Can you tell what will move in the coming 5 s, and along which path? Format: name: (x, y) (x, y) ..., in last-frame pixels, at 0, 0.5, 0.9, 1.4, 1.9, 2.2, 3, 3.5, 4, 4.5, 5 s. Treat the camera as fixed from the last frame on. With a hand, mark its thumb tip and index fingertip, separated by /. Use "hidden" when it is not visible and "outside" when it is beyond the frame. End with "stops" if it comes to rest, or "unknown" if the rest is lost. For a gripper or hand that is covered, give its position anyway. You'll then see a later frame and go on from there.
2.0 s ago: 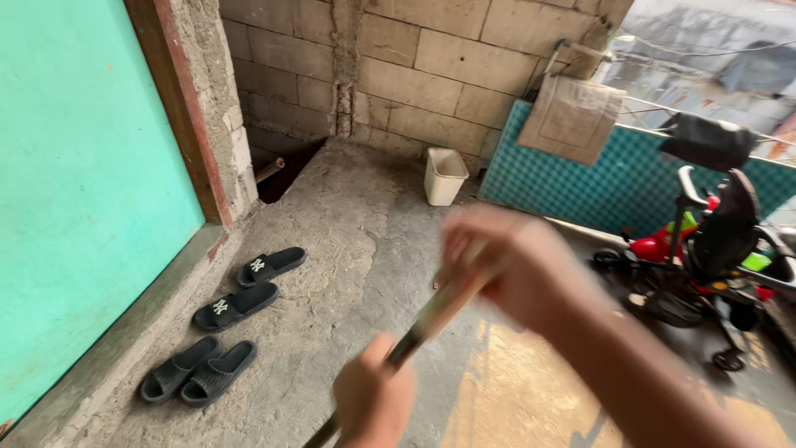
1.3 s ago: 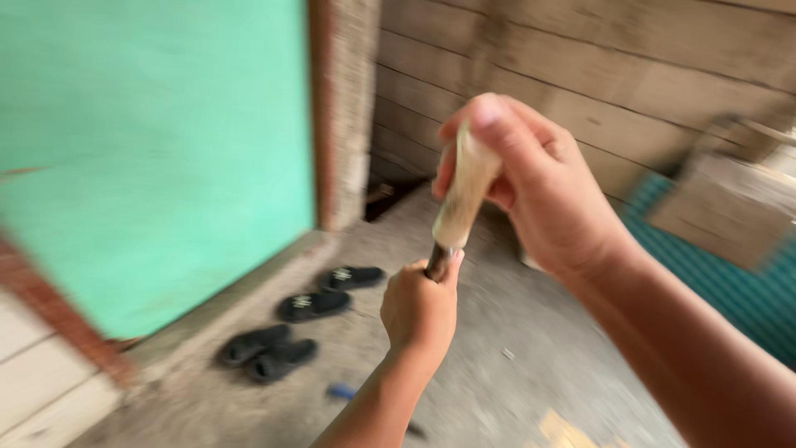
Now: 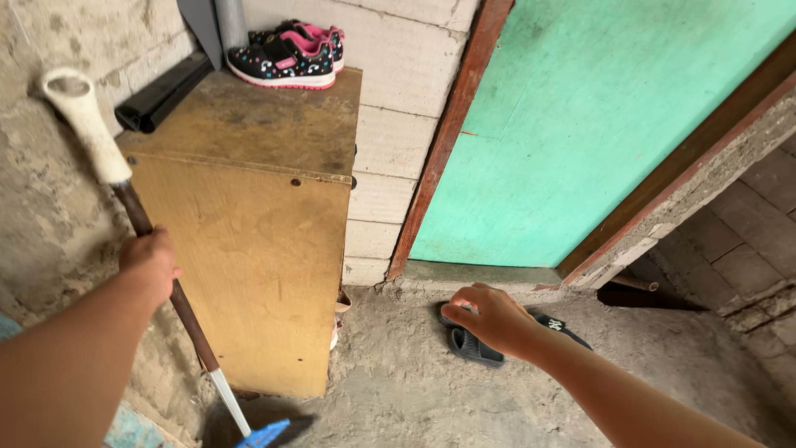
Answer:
broom with blue head: (174, 292) (215, 266) (215, 266) hidden hidden hidden hidden hidden hidden hidden hidden
plain black slide sandal: (476, 348) (476, 348) (476, 348) (476, 348) (476, 348) (476, 348) (485, 359) (498, 330) (502, 333) (442, 313) (363, 286)
plain black slide sandal: (450, 316) (450, 316) (450, 316) (450, 316) (450, 316) (450, 316) (475, 331) (523, 315) (529, 324) (455, 286) (429, 291)
left hand: (166, 227)/(161, 239) (224, 229)/(225, 244) (430, 243)/(426, 252) (519, 202)/(517, 206) (510, 221)/(509, 225) (492, 246)/(491, 251) (448, 321)/(448, 322) (450, 322)/(449, 324) (457, 323)/(459, 324) (451, 301)/(444, 296) (378, 284)/(376, 282)
right hand: (444, 311)/(452, 310) (478, 248)/(484, 235) (531, 237)/(537, 220) (602, 281)/(619, 263) (594, 289)/(608, 278) (561, 311)/(568, 302) (471, 327)/(476, 330) (519, 323)/(509, 318) (521, 332)/(513, 326) (465, 295)/(454, 297) (444, 298)/(438, 302)

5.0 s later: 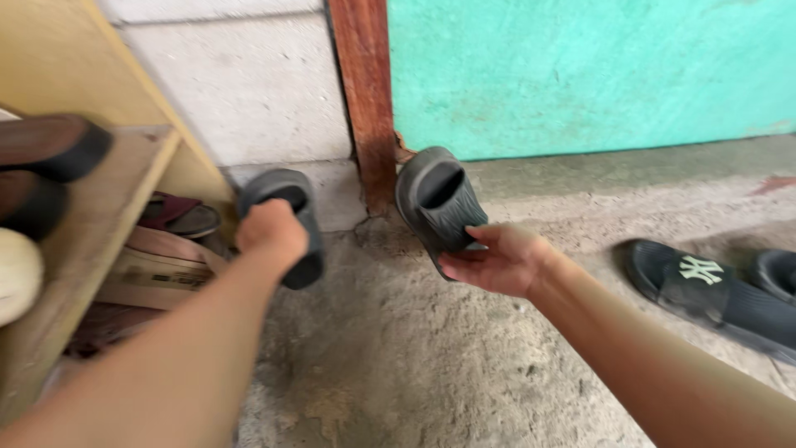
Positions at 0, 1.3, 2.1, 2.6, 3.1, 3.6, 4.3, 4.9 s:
plain black slide sandal: (284, 228) (267, 222) stops
plain black slide sandal: (442, 212) (347, 215) (338, 213) stops
black slide sandal with white NY logo: (715, 296) (715, 296) (715, 296) (715, 296) (705, 315) (687, 353) (694, 348) (682, 340)
black slide sandal with white NY logo: (777, 274) (777, 274) (777, 274) (777, 274) (777, 274) (777, 274) outside (734, 267)
left hand: (286, 220)/(286, 216) (340, 214)/(336, 207) (364, 214)/(356, 186) (555, 300)/(555, 289) (645, 318)/(635, 309) (696, 382)/(668, 326) (695, 362)/(676, 342) (689, 306)/(680, 309)
right hand: (472, 229)/(456, 241) (433, 253)/(417, 263) (609, 280)/(590, 285) (707, 293)/(707, 291) (714, 300)/(702, 304) outside outside outside/(790, 256)

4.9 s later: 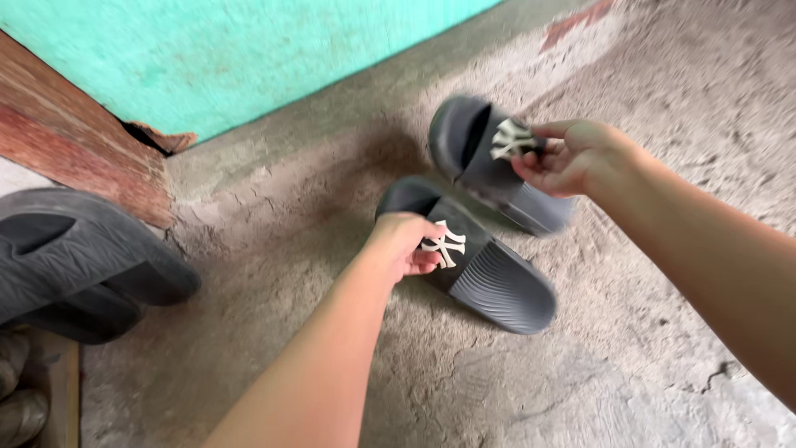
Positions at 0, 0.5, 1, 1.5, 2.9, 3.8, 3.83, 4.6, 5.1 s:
black slide sandal with white NY logo: (466, 255) (389, 221) (313, 246) (237, 284) outside outside outside outside outside
black slide sandal with white NY logo: (500, 164) (494, 176) (463, 192) (380, 199) (30, 308) outside stops
left hand: (445, 228)/(442, 233) (392, 195)/(383, 199) (319, 260)/(312, 263) (247, 307)/(247, 296) outside outside outside outside unknown
right hand: (537, 122)/(525, 143) (534, 187)/(520, 189) (476, 213)/(457, 213) (398, 222)/(387, 223) (100, 298)/(105, 298) (83, 296)/(103, 300) (82, 295)/(105, 301) (76, 272)/(125, 211) unknown

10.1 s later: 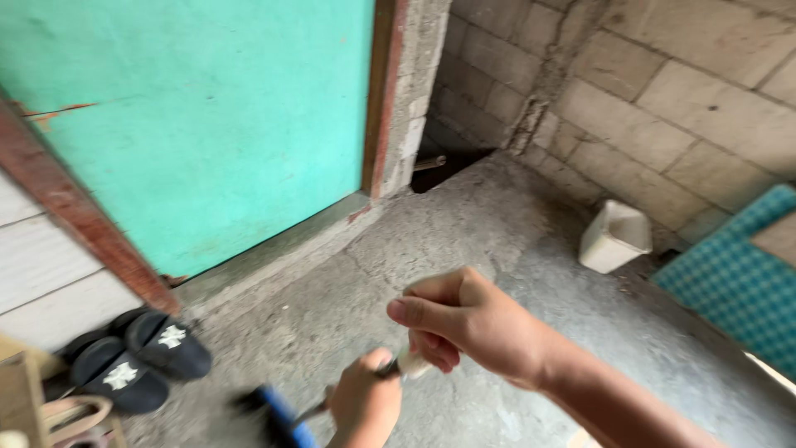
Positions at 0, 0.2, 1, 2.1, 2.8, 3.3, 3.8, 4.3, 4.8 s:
broom with blue head: (354, 388) (384, 317) (332, 230) (306, 230) (344, 203) (377, 207) (407, 200) (355, 229) (286, 243)
left hand: (388, 366)/(387, 370) (415, 296)/(414, 301) (362, 211)/(346, 218) (329, 222)/(328, 229) (368, 208)/(366, 214) (394, 213)/(390, 222) (423, 200)/(416, 212) (377, 231)/(371, 240) (316, 247)/(312, 251)
right hand: (393, 311)/(420, 352) (405, 250)/(399, 276) (336, 57)/(339, 90) (346, 137)/(329, 154) (368, 150)/(358, 161) (417, 151)/(403, 173) (467, 92)/(453, 120) (389, 170)/(377, 182) (335, 173)/(321, 198)

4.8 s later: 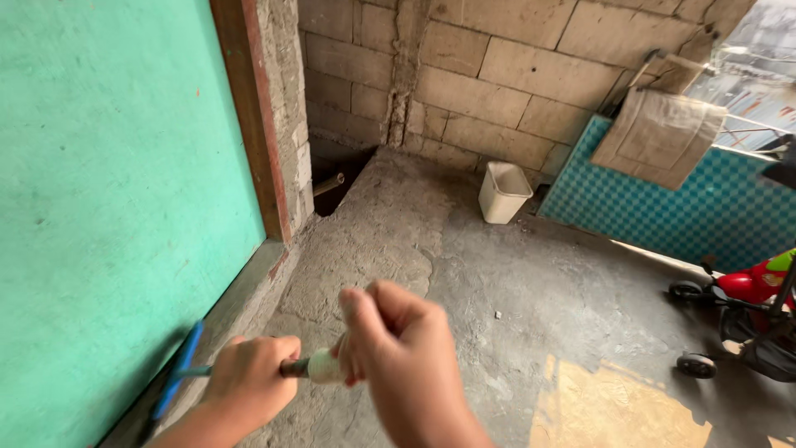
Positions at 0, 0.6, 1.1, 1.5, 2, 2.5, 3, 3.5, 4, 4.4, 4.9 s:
broom with blue head: (249, 370) (317, 359) (296, 342) (263, 392) (314, 333) (364, 407) outside outside outside outside outside
left hand: (294, 357)/(292, 365) (370, 323)/(360, 339) (347, 328)/(345, 338) (321, 370)/(322, 371) (366, 325)/(363, 337) (420, 403)/(413, 414) outside outside outside outside outside
right hand: (358, 284)/(352, 321) (426, 204)/(422, 227) (321, 297)/(324, 315) (325, 290)/(325, 314) (368, 258)/(364, 281) (394, 434)/(412, 446) outside outside outside outside (775, 443)/outside

